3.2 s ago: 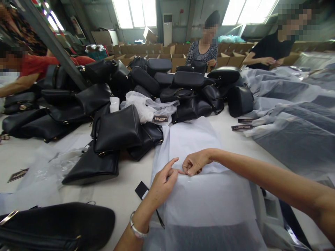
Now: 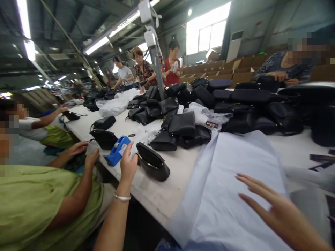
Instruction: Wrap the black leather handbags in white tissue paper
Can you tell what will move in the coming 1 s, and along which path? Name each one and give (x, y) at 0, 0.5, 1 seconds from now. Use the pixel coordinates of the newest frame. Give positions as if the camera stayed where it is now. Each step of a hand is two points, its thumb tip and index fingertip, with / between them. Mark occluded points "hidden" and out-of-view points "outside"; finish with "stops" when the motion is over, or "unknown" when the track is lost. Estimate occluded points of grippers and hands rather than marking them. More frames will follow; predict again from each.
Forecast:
black leather zippered handbag: (153, 162) (151, 160) (199, 159)
left hand: (137, 154)/(135, 143) (144, 154)/(139, 144) unknown

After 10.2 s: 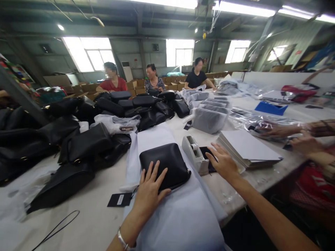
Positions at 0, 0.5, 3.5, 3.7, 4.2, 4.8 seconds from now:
white tissue paper sheet: (173, 195) (173, 195) (155, 140) (153, 137) (153, 128) (167, 158)
left hand: (167, 187)/(167, 168) (165, 185)/(167, 169) (163, 170)/(165, 169) (164, 171)/(165, 169) (141, 141)/(127, 131) (144, 176)/(146, 172)
right hand: (207, 154)/(206, 149) (226, 170)/(228, 168) (164, 122)/(162, 121) (162, 118)/(161, 118) (171, 119)/(170, 117) (195, 157)/(191, 155)

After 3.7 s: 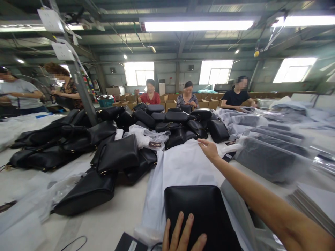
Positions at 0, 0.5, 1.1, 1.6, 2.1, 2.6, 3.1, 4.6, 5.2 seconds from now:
white tissue paper sheet: (188, 169) (198, 167) (207, 214) (204, 239) (203, 224) (202, 225) (201, 220) (201, 222) (206, 233)
left hand: (202, 236)/(204, 234) (174, 173)/(159, 154) outside/(181, 242) outside outside outside (173, 245)/(172, 250) outside/(164, 206) (171, 248)/(163, 205)
right hand: (198, 143)/(197, 142) (224, 155)/(219, 150) outside/(269, 241) outside outside outside (249, 243)/(242, 235) (244, 242)/(245, 214) outside/(256, 208)

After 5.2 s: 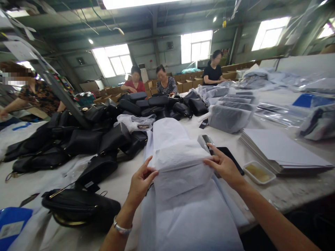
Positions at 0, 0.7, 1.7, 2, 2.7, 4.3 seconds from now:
white tissue paper sheet: (181, 166) (178, 158) (180, 158) (178, 157) (180, 160) (185, 174)
left hand: (157, 172)/(151, 157) (154, 164)/(154, 155) (156, 181)/(160, 179) (156, 180)/(160, 178) (183, 174)/(183, 160) unknown
right hand: (204, 159)/(207, 144) (202, 148)/(200, 140) (213, 167)/(208, 166) (203, 167)/(192, 160) (195, 169)/(186, 165) (189, 159)/(191, 163)

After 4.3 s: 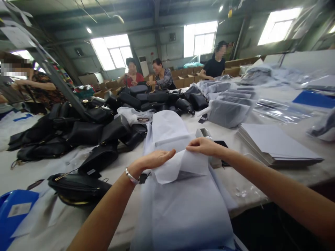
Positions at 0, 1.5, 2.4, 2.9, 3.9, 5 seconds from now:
black leather zippered handbag: (181, 164) (176, 145) (176, 143) (176, 144) (178, 143) (175, 139)
white tissue paper sheet: (182, 163) (173, 128) stops
right hand: (186, 150)/(188, 154) (188, 136)/(191, 144) (188, 136)/(192, 144) (187, 137)/(189, 141) (187, 134)/(189, 136) (214, 146)/(213, 151)

